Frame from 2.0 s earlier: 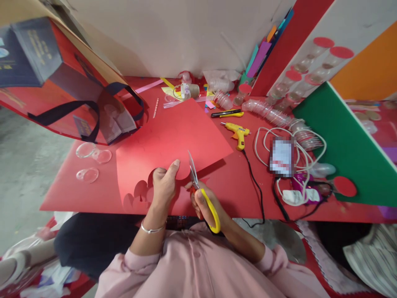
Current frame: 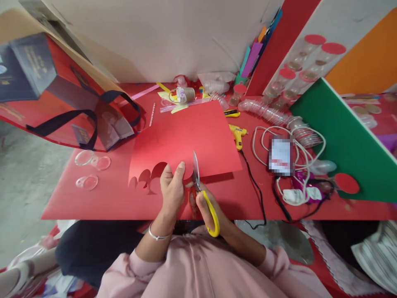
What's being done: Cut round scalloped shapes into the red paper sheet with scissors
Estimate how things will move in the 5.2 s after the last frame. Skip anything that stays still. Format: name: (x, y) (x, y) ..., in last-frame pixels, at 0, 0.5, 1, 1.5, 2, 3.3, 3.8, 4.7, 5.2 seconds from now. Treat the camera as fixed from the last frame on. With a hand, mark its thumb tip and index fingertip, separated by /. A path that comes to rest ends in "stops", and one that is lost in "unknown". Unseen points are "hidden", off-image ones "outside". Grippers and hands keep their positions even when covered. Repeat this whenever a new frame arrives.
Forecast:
left hand: (185, 162)/(176, 172) (183, 162)/(177, 173) (184, 163)/(177, 173) (185, 163)/(177, 174) (183, 163)/(175, 176) (184, 164)/(172, 177) (183, 165)/(173, 176) (180, 165)/(174, 174) (178, 174)/(176, 173)
right hand: (197, 192)/(186, 194) (196, 191)/(191, 200) (197, 192)/(192, 203) (200, 192)/(190, 201) (199, 193)/(187, 194) stops

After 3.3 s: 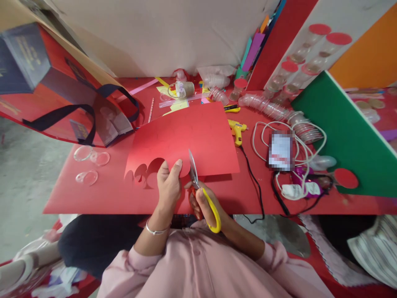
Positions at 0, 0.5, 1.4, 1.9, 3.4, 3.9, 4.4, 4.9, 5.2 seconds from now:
red paper sheet: (184, 142) (182, 143) (180, 145) (179, 143) (170, 150) (168, 152) stops
scissors with yellow and red handles: (199, 189) (199, 189) (198, 190) (196, 187) (190, 196) (190, 198) stops
left hand: (183, 159)/(171, 173) (182, 160)/(172, 171) (179, 160)/(173, 169) (176, 168)/(175, 168) (175, 173)/(168, 183) (175, 174)/(171, 180) (173, 177)/(171, 185) stops
right hand: (197, 188)/(185, 191) (197, 188)/(186, 193) (195, 189)/(184, 192) (195, 186)/(184, 191) (188, 189)/(178, 195) (189, 191)/(178, 202) (189, 193)/(180, 205) stops

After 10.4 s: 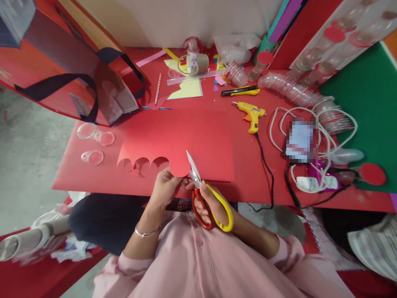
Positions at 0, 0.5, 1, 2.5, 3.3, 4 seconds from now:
red paper sheet: (179, 143) (170, 151) (162, 149) (181, 160) (184, 155) (186, 153)
scissors with yellow and red handles: (201, 187) (188, 195) (184, 193) (182, 203) (183, 197) (183, 197)
left hand: (188, 172)/(183, 177) (166, 184)/(169, 187) (169, 182)/(168, 184) (176, 170)/(169, 175) stops
right hand: (201, 180)/(188, 191) (187, 188)/(176, 199) (183, 185)/(171, 196) (187, 187)/(174, 216) (184, 186)/(171, 204) (183, 185)/(172, 202)

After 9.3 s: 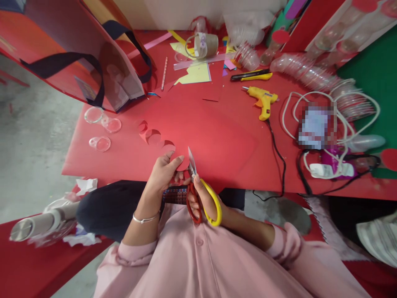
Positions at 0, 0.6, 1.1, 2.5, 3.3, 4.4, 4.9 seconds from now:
scissors with yellow and red handles: (196, 181) (196, 181) (197, 181) (199, 180) (201, 180) (203, 179) (204, 177)
right hand: (194, 173)/(186, 184) (197, 172)/(186, 184) (196, 172)/(188, 184) (194, 171)/(190, 186) (195, 172)/(196, 187) stops

